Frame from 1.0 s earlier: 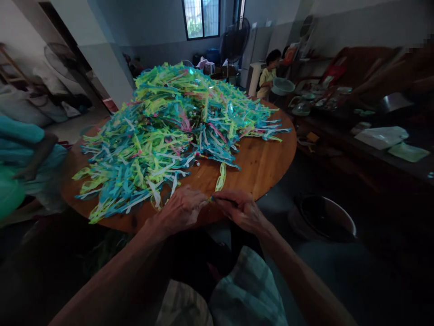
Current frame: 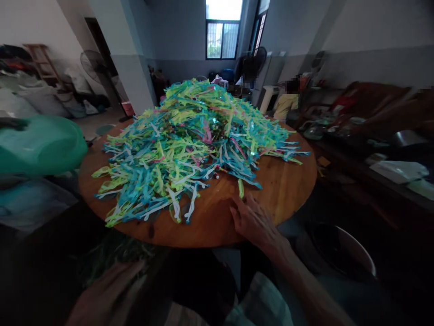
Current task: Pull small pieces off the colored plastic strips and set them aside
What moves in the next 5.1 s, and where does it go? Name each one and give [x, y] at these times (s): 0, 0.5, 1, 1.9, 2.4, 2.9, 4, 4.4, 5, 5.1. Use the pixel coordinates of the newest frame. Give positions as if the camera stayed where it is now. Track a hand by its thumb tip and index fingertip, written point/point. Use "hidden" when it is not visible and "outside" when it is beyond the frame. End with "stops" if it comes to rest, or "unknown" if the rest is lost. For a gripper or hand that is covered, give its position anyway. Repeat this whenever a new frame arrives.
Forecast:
yellow-green and white strip: [241, 188] [230, 200] [214, 194] [220, 206] [219, 210] [221, 210] [223, 216] hidden hidden hidden
small multicolored tube: hidden hidden hidden [237, 197] [228, 202] [233, 208] [236, 215] hidden hidden hidden
left hand: [138, 279]/[149, 263] [231, 219]/[239, 208] [217, 193]/[210, 190] [216, 211]/[221, 214] [216, 214]/[217, 218] [220, 213]/[219, 219] [216, 215]/[218, 225] unknown
right hand: [235, 208]/[233, 200] [246, 217]/[242, 214] [227, 213]/[221, 210] [237, 207]/[230, 207] [234, 206]/[226, 205] [235, 213]/[226, 209] [236, 220]/[228, 218] [242, 203]/[236, 198] [237, 204]/[241, 214] [230, 210]/[233, 219]

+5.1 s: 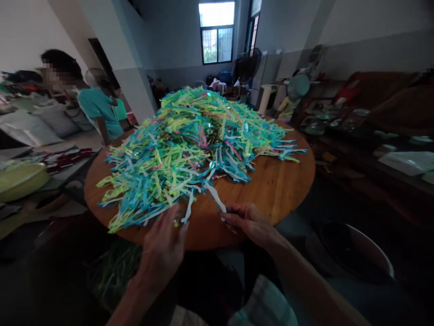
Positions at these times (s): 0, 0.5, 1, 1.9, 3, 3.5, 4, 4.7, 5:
blue and white strip: [216, 197] [217, 220] [217, 216] [221, 212] hidden hidden hidden hidden hidden
small multicolored tube: hidden [217, 177] [225, 194] [230, 210] hidden hidden hidden hidden hidden
blue and white strip: hidden hidden hidden hidden hidden [227, 172] [223, 189] [210, 213] hidden
left hand: [181, 226]/[180, 207] [204, 224]/[210, 227] [211, 220]/[213, 221] [216, 217]/[217, 221] unknown
right hand: [221, 214]/[225, 222] [221, 188]/[216, 187] [229, 199]/[227, 200] [231, 215]/[223, 210] [236, 205]/[233, 209] [235, 187]/[233, 189] [236, 205]/[235, 209] [210, 172]/[204, 172] [200, 170]/[198, 169]

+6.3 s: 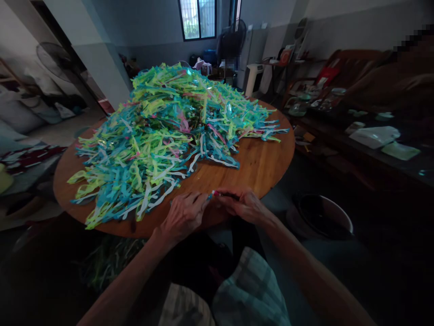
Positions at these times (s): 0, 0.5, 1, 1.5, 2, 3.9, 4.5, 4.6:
heap of colored plastic strips: [170, 127] [170, 127] [170, 127] [170, 127] [156, 128] [159, 128] [154, 130] [155, 130]
blue and white strip: [208, 197] [208, 198] [208, 206] [13, 298] hidden hidden hidden hidden
small multicolored tube: [217, 193] [217, 196] [215, 206] [22, 279] hidden hidden hidden hidden
left hand: [205, 200]/[207, 202] [198, 202]/[204, 205] [199, 213]/[204, 214] [62, 280]/[17, 275] [132, 209]/[115, 185] [146, 196]/[131, 174] [149, 194]/[131, 170] [149, 195]/[132, 171]
right hand: [218, 198]/[213, 201] [219, 202]/[213, 205] [218, 211]/[213, 216] [179, 207]/[158, 193] [145, 204]/[135, 189] [138, 135]/[137, 129] [164, 154]/[160, 151] [174, 165]/[166, 162]

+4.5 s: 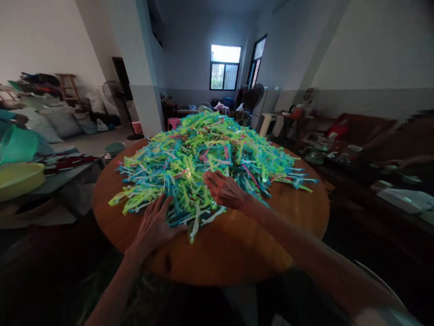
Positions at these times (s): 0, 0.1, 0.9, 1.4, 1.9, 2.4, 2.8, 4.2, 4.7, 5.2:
heap of colored plastic strips: [205, 165] [207, 165] [222, 165] stops
yellow-green and white strip: hidden hidden [261, 251] [266, 237] [272, 245] [256, 267] [259, 283] [242, 258] [212, 273] hidden
small multicolored tube: hidden hidden hidden [264, 238] [264, 238] [264, 238] [264, 238] [257, 258] [234, 274] hidden
blue and white strip: hidden hidden [242, 234] [250, 229] [250, 229] [250, 229] [250, 229] [250, 229] [250, 229] [252, 250]
small multicolored tube: hidden hidden [243, 217] [251, 220] stops
left hand: [185, 224]/[172, 196] [184, 225]/[172, 197] [233, 244]/[231, 226] [251, 251]/[255, 237] [260, 261]/[270, 251] [234, 288]/[264, 271] [233, 280]/[255, 270] [236, 261]/[237, 268] [219, 282]/[225, 282] unknown
right hand: [210, 187]/[204, 183] [219, 200]/[211, 195] [264, 234]/[252, 216] [282, 254]/[270, 235] [268, 276]/[258, 262] [265, 310]/[251, 291] [274, 286]/[261, 272] [262, 264]/[247, 257] [264, 260]/[252, 252] [269, 240]/[257, 236]

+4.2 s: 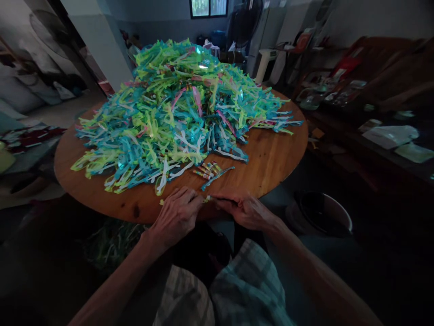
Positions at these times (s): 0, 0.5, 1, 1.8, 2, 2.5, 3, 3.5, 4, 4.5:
yellow-green and white strip: [203, 200] [167, 215] hidden hidden hidden hidden hidden hidden hidden hidden
small multicolored tube: [212, 197] [186, 213] hidden hidden hidden hidden hidden hidden hidden hidden
blue and white strip: [217, 177] [217, 177] [217, 193] [188, 176] [181, 174] [211, 193] [218, 194] stops
small multicolored tube: [216, 168] [216, 168] [216, 168] [213, 166] [212, 166] [221, 165] [229, 191] [228, 194] stops
left hand: [196, 203]/[199, 209] [174, 220]/[182, 220] unknown
right hand: [218, 202]/[206, 198] [217, 198]/[208, 193] [233, 183]/[222, 181] [207, 166]/[200, 163] [218, 163]/[220, 169] [224, 170]/[219, 169] [234, 200]/[221, 190] [232, 201]/[222, 193] [232, 203]/[221, 198] [235, 204]/[223, 199]

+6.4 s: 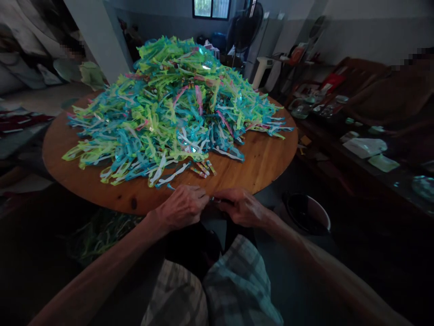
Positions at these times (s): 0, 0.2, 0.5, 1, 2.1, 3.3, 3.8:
blue and white strip: [209, 199] [209, 199] [163, 215] hidden hidden hidden hidden
small multicolored tube: [215, 200] [215, 200] [181, 212] hidden hidden hidden hidden
blue and white strip: [174, 176] [174, 176] [174, 176] [165, 186] [180, 181] [174, 195] [195, 184]
small multicolored tube: [198, 171] [198, 171] [198, 171] [198, 171] [199, 197] [205, 187] [208, 181]
left hand: [197, 201]/[202, 205] [196, 203]/[200, 207] [156, 222]/[165, 219] [87, 216]/[83, 192] [181, 185]/[180, 186] [185, 208]/[181, 201] [196, 186]/[189, 190]
right hand: [217, 203]/[210, 205] [218, 203]/[212, 205] [191, 205]/[187, 204] [172, 200]/[165, 191] [208, 200]/[206, 200] [207, 193]/[200, 190] [209, 183]/[203, 187]

